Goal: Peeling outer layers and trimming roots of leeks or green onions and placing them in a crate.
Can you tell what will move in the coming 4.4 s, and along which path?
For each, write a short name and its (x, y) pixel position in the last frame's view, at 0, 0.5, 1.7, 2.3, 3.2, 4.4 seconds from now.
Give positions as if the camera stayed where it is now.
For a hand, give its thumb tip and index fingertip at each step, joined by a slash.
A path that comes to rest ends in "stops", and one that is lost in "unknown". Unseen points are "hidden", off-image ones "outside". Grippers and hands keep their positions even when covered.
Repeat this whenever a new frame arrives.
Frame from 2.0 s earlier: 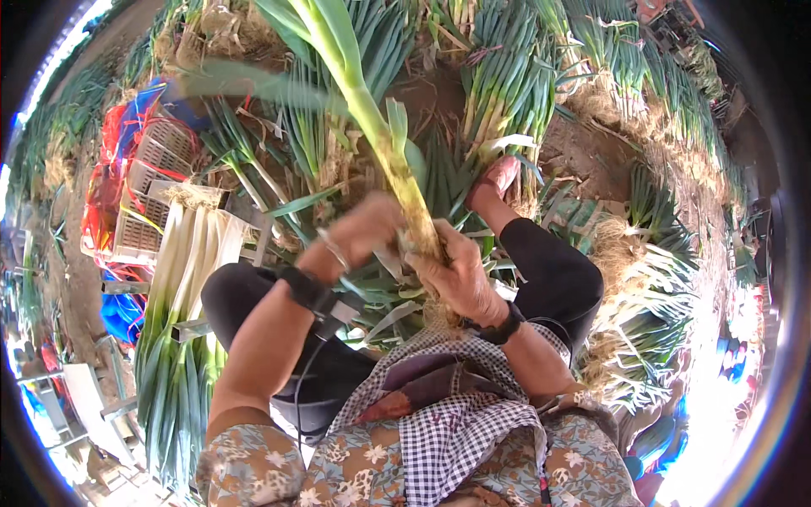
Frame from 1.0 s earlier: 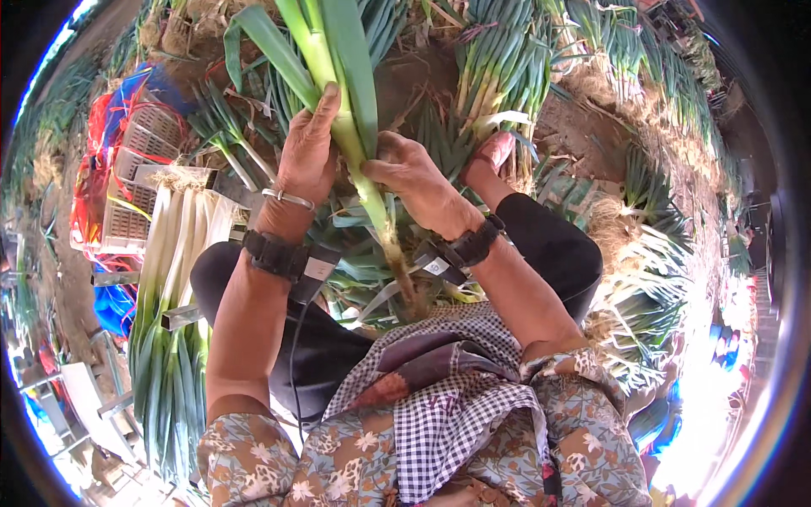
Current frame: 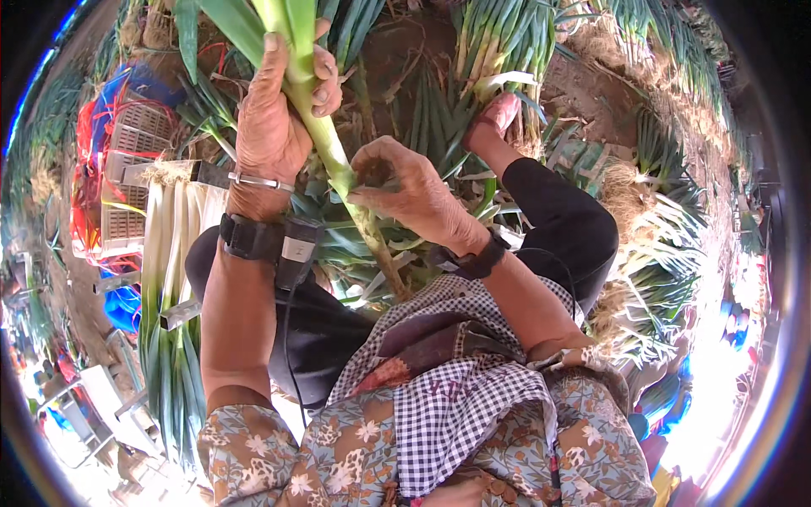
large leek with green leaves: (317, 127) (332, 132) (318, 124) (326, 131) (346, 133) (347, 156)
left hand: (263, 37)/(328, 29) (303, 43)/(333, 41) (272, 46)/(302, 42) (289, 56)/(308, 52) (328, 65)/(330, 58) (334, 97)/(345, 102)
right hand: (354, 195)/(363, 164) (360, 206)/(364, 184) (401, 259)/(379, 257) (401, 311)/(400, 300) (417, 327)/(419, 316) (374, 263)/(377, 230)

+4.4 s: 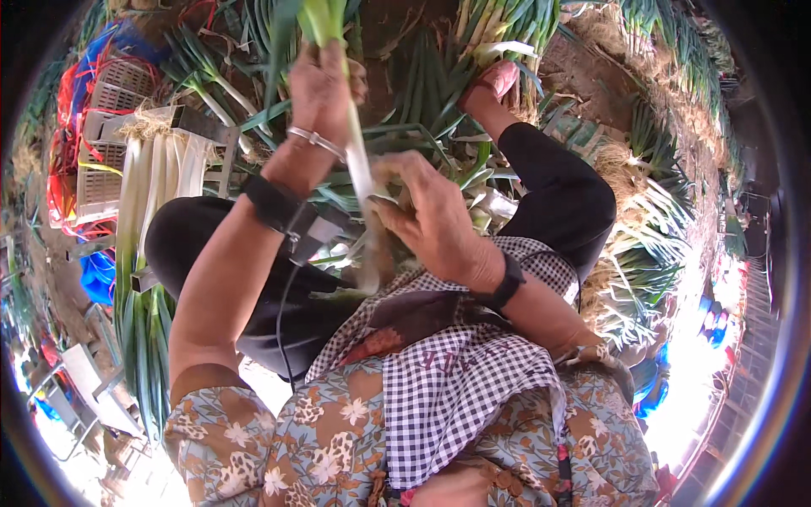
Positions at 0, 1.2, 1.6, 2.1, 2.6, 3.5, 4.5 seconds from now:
large leek with green leaves: (345, 101) (220, 70) (223, 67) (193, 89) (193, 82) (167, 89) (39, 331)
left hand: (338, 39)/(347, 47) outside outside (126, 28)/(152, 11) (133, 30)/(152, 18) (102, 68)/(127, 58) unknown
right hand: (370, 213)/(375, 177) (296, 150)/(311, 139) (332, 209)/(335, 167) (427, 246)/(425, 237) (291, 163)/(275, 152) (407, 181)/(406, 150) (461, 212)/(452, 183)

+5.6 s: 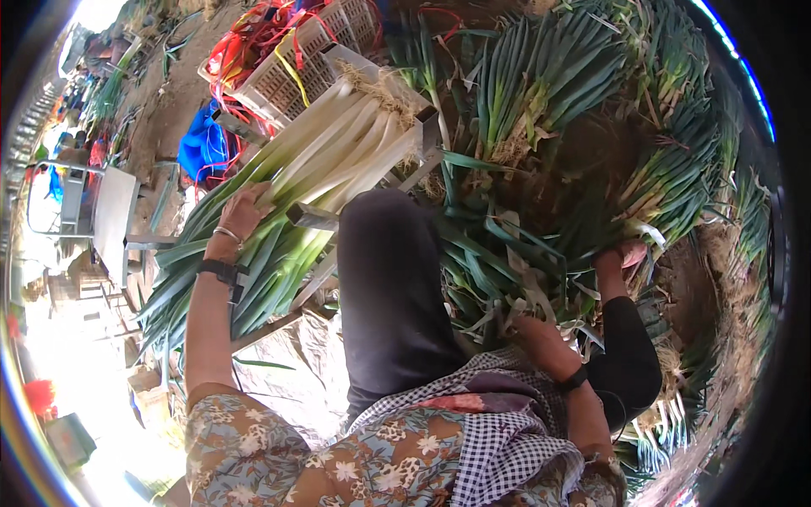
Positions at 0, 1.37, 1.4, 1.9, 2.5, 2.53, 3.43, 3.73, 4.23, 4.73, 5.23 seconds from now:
large leek with green leaves: (269, 171) (343, 141) (343, 141) hidden hidden hidden hidden hidden hidden hidden hidden
large leek with green leaves: (558, 142) (558, 142) (558, 142) (558, 142) (552, 180) (545, 173) (637, 246) (646, 199) (606, 167) (611, 161) (647, 159)
left hand: (270, 207)/(267, 186) (293, 109)/(304, 104) (321, 99)/(333, 93) (544, 130)/(549, 144) (562, 154)/(563, 172) (562, 157)/(562, 174) (620, 231)/(616, 229) (562, 259)/(563, 250) (619, 134)/(631, 148) (607, 223)/(607, 220) (635, 196)/(637, 180)
right hand: (523, 339)/(518, 324) (508, 285)/(511, 279) (508, 278)/(512, 272) (538, 207)/(538, 210) (513, 251)/(512, 241) (502, 263)/(500, 248) (578, 366)/(597, 346) (584, 314)/(611, 297) (531, 279)/(537, 280) (545, 324)/(538, 322) (565, 271)/(564, 270)

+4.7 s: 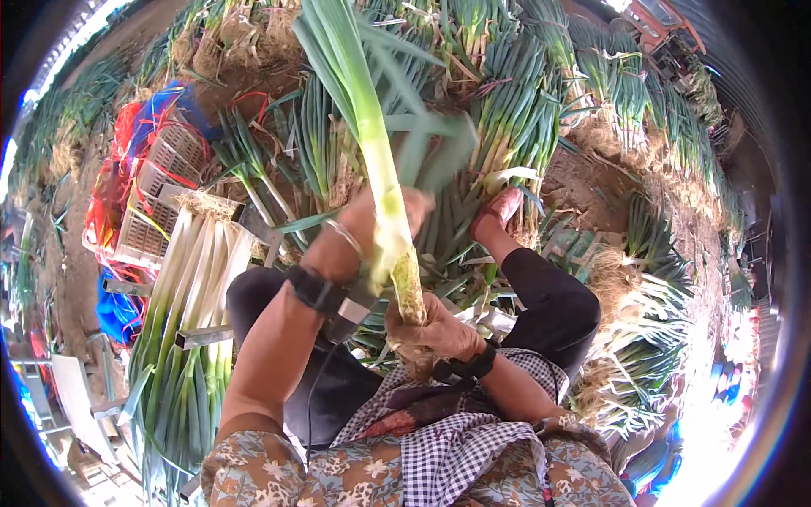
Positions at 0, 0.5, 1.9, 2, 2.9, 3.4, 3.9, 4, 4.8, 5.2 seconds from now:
large leek with green leaves: (378, 158) (413, 129) (314, 160) (303, 159) (285, 176) (296, 175) (269, 175) (263, 177) (275, 183) (276, 160)
left hand: (415, 209)/(421, 204) (406, 173)/(410, 156) (282, 105)/(310, 102) (263, 96)/(288, 91) (237, 131)/(257, 138) (281, 101)/(310, 101) (231, 96)/(268, 101) (219, 98)/(260, 101) (223, 118)/(254, 128) (221, 125)/(263, 122)
right hand: (394, 331)/(394, 332) (400, 274)/(400, 273) (378, 303)/(374, 285) (399, 320)/(395, 307) (364, 252)/(373, 233) (382, 261)/(357, 273) (429, 274)/(429, 275) (441, 299)/(444, 290) (400, 280)/(408, 271) (402, 278)/(413, 269)

